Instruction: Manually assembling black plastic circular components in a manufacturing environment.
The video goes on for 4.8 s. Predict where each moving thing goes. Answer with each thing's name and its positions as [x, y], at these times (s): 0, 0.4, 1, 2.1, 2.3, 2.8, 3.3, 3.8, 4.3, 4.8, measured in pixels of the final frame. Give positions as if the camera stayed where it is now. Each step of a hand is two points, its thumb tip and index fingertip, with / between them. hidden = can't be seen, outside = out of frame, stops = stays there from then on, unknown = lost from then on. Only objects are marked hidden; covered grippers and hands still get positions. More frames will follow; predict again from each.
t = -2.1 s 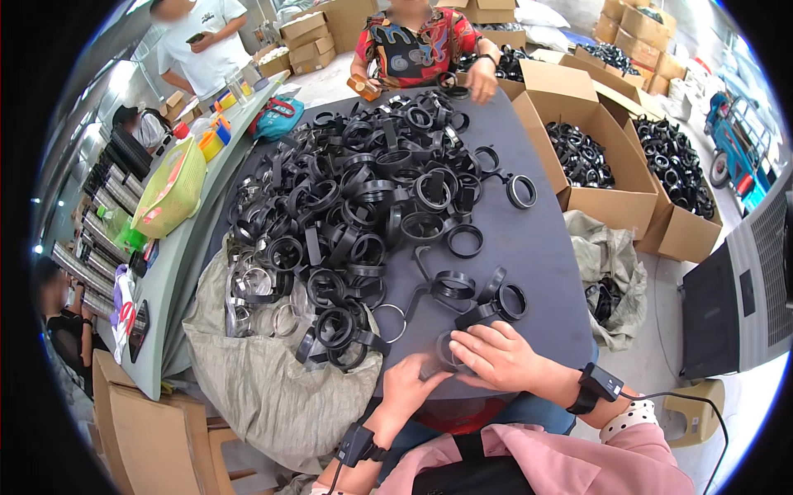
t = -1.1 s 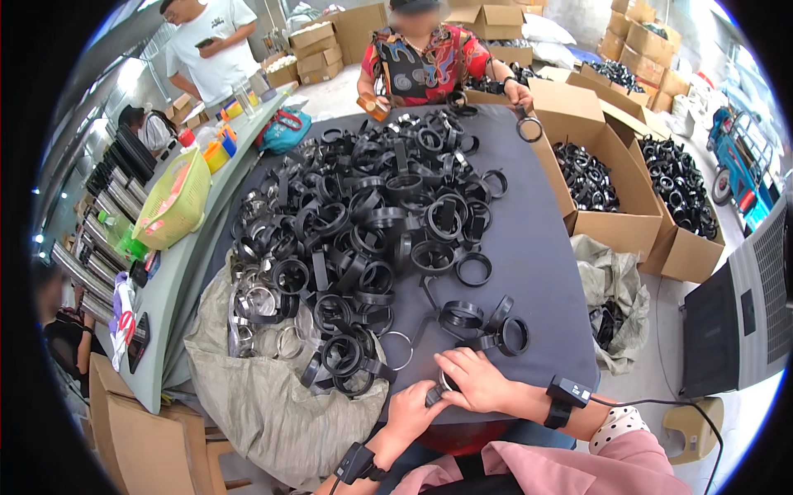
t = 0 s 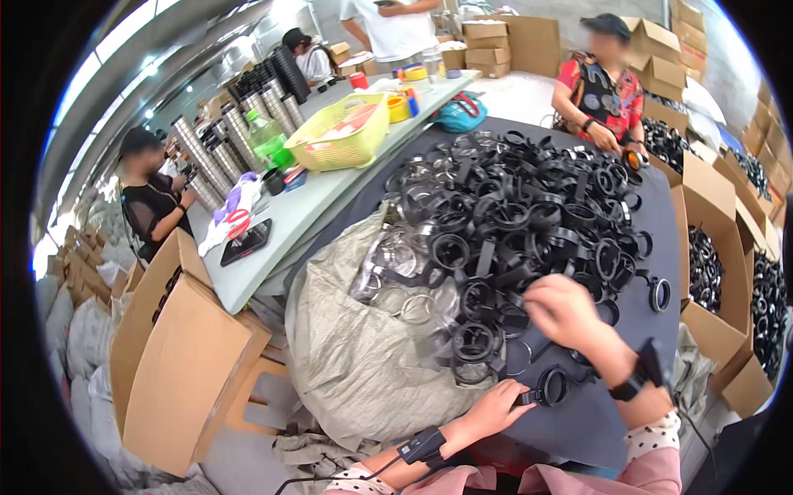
black plastic ring with handle: [553, 386] [550, 391] [547, 399] [537, 406] [537, 406] [529, 412] [561, 414] [655, 271] stops
silver metal ring: hidden [411, 306] [600, 405] [563, 393] [544, 405] [528, 412] [559, 413] [657, 269] stops
black plastic ring with handle: [606, 313] [606, 313] [606, 313] [606, 313] [606, 313] [606, 313] [606, 313] [606, 313] [632, 331] [540, 391]
left hand: [533, 406]/[526, 389] [535, 403]/[534, 382] [536, 397]/[527, 387] [517, 396]/[517, 396] [516, 399]/[516, 399] [513, 403]/[512, 404] [515, 411]/[515, 386] [518, 413]/[518, 402] [528, 414]/[524, 384] [529, 415]/[518, 399]
right hand: [532, 308]/[530, 299] [429, 317]/[428, 315] [609, 402]/[613, 391] [556, 410]/[580, 373] [534, 419]/[553, 385] [515, 420]/[537, 385] [561, 416]/[583, 384] [632, 302]/[646, 284] [635, 353]/[639, 348] [448, 319]/[446, 310]

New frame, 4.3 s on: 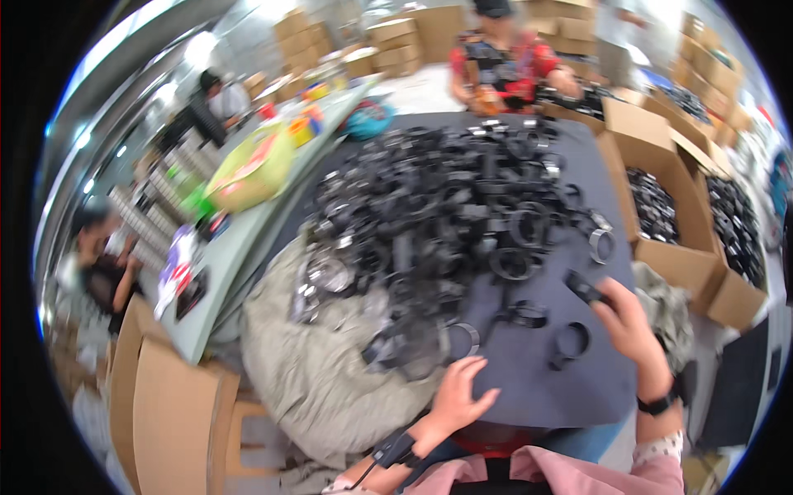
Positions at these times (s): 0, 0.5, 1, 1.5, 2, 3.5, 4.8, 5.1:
black plastic ring with handle: [582, 287] [506, 366] [508, 375] [518, 379] [517, 386] [516, 281] [516, 266] [516, 266]
silver metal ring: hidden [382, 305] [389, 311] [594, 390] [544, 405] [613, 375] [540, 377] [516, 377]
black plastic ring with handle: [528, 314] [528, 314] [528, 314] [528, 314] [528, 314] [528, 314] [510, 380] [513, 378]
left hand: [499, 392]/[485, 362] [501, 393]/[486, 379] [505, 399]/[490, 384] [499, 391]/[488, 377] [485, 382]/[485, 380] [513, 315]/[503, 299] [486, 387]/[482, 375] [489, 386]/[483, 375]
right hand: [593, 309]/[596, 302] [390, 314]/[387, 305] [401, 342]/[412, 321] [590, 416]/[604, 401] [534, 419]/[551, 382] [615, 394]/[620, 358] [536, 393]/[546, 354] [515, 400]/[517, 357]

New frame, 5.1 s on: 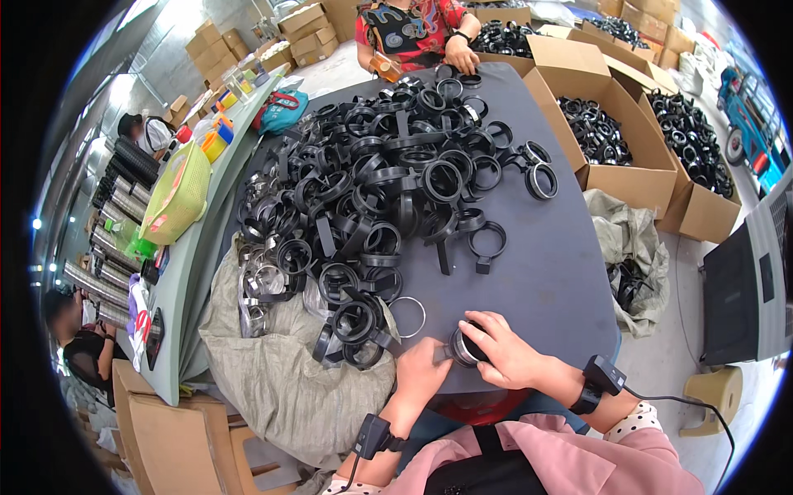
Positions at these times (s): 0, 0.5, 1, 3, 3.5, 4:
silver metal ring: [471, 343] [471, 346] [460, 349] [542, 169] stops
black plastic ring with handle: [468, 344] [468, 347] [456, 350] [541, 171] stops
left hand: [450, 356]/[440, 347] [450, 359]/[441, 350] [442, 361]/[432, 350] [461, 351]/[454, 334] stops
right hand: [479, 366]/[464, 322] [463, 370]/[456, 326] [448, 371]/[445, 328] unknown

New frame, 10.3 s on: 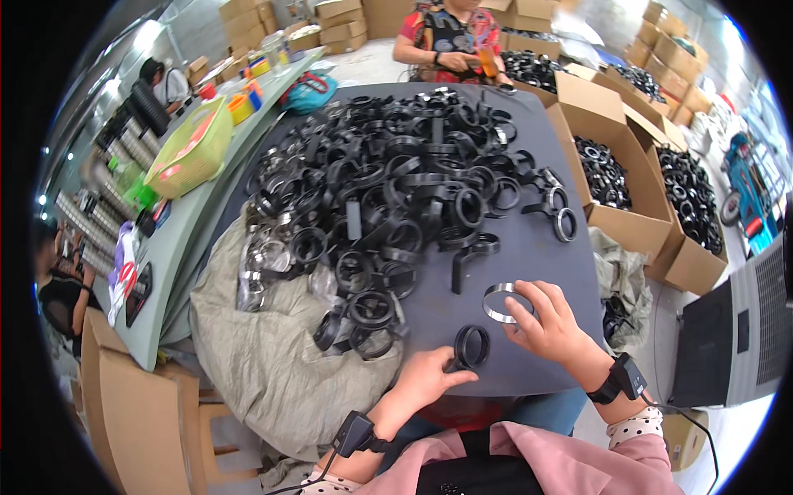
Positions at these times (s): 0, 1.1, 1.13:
black plastic ring with handle: [472, 346] [478, 332] [477, 331]
silver metal ring: [506, 303] [480, 332] [480, 331]
left hand: [475, 376]/[454, 365] [457, 333]/[454, 344] [457, 334]/[454, 344]
right hand: [514, 323]/[512, 301] [473, 356]/[470, 315] [473, 356]/[470, 315]

